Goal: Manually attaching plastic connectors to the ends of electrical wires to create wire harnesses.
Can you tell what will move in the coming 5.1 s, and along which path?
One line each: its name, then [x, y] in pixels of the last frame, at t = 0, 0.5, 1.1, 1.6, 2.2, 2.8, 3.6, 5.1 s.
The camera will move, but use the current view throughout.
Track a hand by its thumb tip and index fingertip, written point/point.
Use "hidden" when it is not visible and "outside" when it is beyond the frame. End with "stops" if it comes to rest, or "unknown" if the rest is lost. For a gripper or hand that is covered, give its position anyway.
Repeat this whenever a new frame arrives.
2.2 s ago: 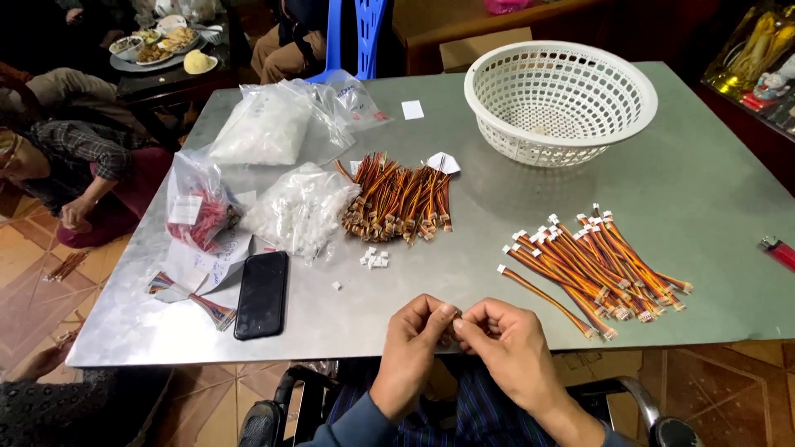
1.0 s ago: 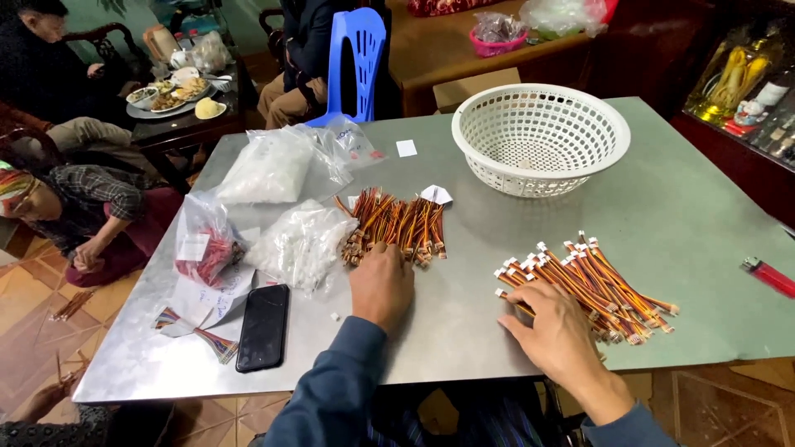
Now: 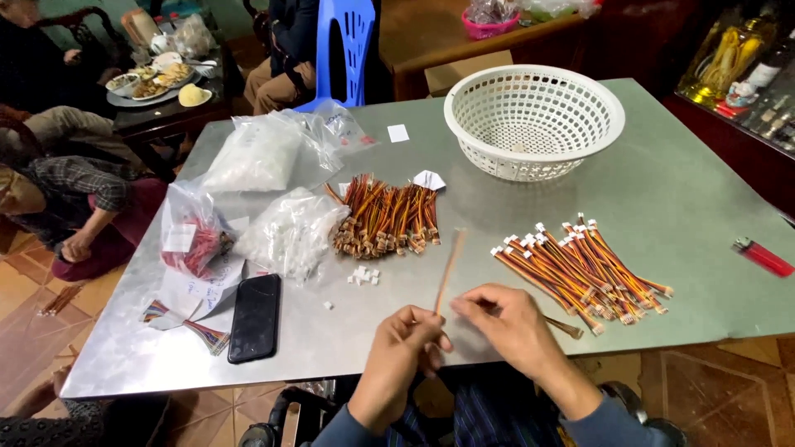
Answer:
orange and red wire harness: [446, 278] [458, 283] [469, 306] [459, 368] [457, 401] [463, 404] [477, 358] [464, 339]
small white plastic connector: [328, 304] [328, 304] [328, 304] [328, 304] [328, 304] [328, 304] [328, 304] [444, 329]
left hand: [440, 321]/[438, 328] [448, 335]/[450, 345] [450, 358]/[444, 374] [439, 368]/[434, 371] [447, 341]/[443, 351] [454, 342]/[449, 347] [438, 342]/[434, 323] [441, 323]/[451, 324]
right hand: [454, 306]/[452, 311] [445, 326]/[446, 330] [457, 319]/[462, 326] [452, 331]/[462, 345] [444, 355]/[465, 369] [442, 359]/[465, 374] [450, 337]/[452, 344] [459, 338]/[459, 352]

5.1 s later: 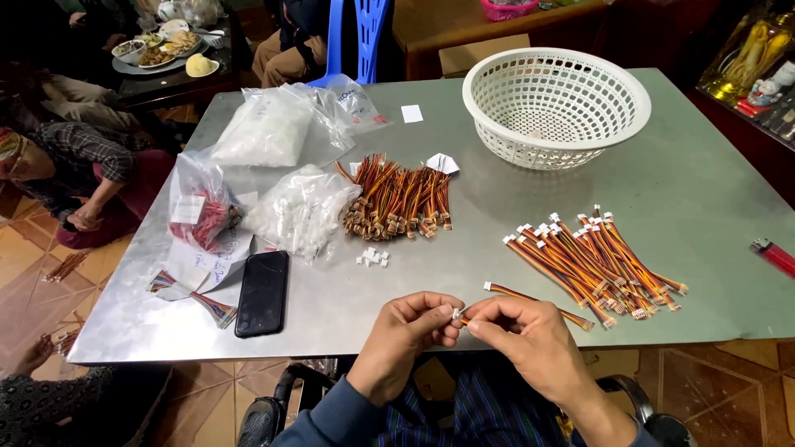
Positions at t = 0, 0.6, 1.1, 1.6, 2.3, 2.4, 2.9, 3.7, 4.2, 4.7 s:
orange and red wire harness: [475, 325] [474, 326] [471, 323] [474, 324] [491, 334] [504, 343] [475, 325] [464, 325] stops
left hand: [452, 308]/[461, 310] [456, 318]/[464, 312] [452, 318]/[461, 313] [455, 315]/[464, 311] [455, 317]/[465, 312] [456, 316]/[467, 311] [456, 313]/[464, 312] [454, 311]/[458, 321] [451, 306]/[450, 326] [448, 303]/[449, 323]

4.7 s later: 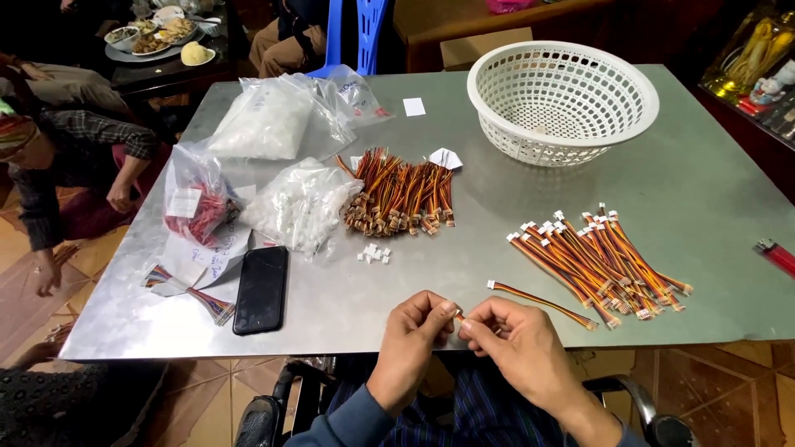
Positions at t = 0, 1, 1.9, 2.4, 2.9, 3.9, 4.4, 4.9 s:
orange and red wire harness: [466, 324] [564, 275] [576, 287] stops
orange and red wire harness: hidden [420, 178] [490, 276] [484, 296] [476, 334] [461, 316] [503, 333] [480, 307]
small white plastic connector: [457, 314] [536, 268] [530, 267] stops
small white plastic connector: hidden hidden hidden hidden hidden hidden [363, 254] [423, 298]
left hand: [452, 302]/[452, 321] [428, 200]/[423, 201] [466, 328]/[454, 329] [469, 348]/[453, 333] [464, 384]/[453, 369] [457, 305]/[451, 323] [360, 258]/[357, 257] [428, 305]/[427, 294]
right hand: [463, 325]/[464, 338] [545, 272]/[546, 271] [464, 317]/[466, 327] [469, 314]/[471, 320] [479, 305]/[480, 312] [458, 322]/[456, 332] [475, 310]/[482, 323] [477, 308]/[480, 320]

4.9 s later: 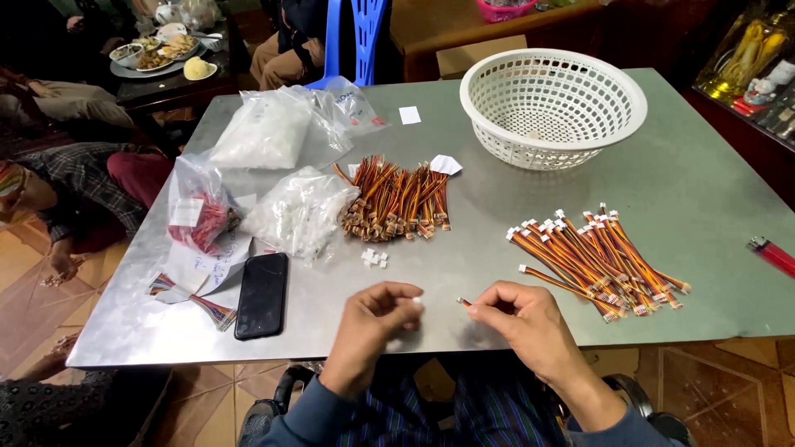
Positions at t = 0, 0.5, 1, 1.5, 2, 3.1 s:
small white plastic connector: [417, 300] [447, 304] [449, 308] stops
left hand: [422, 307]/[421, 297] [441, 301]/[451, 297] [445, 302]/[453, 302] [446, 304]/[451, 305] [449, 311]/[454, 307] [452, 305]/[457, 304]

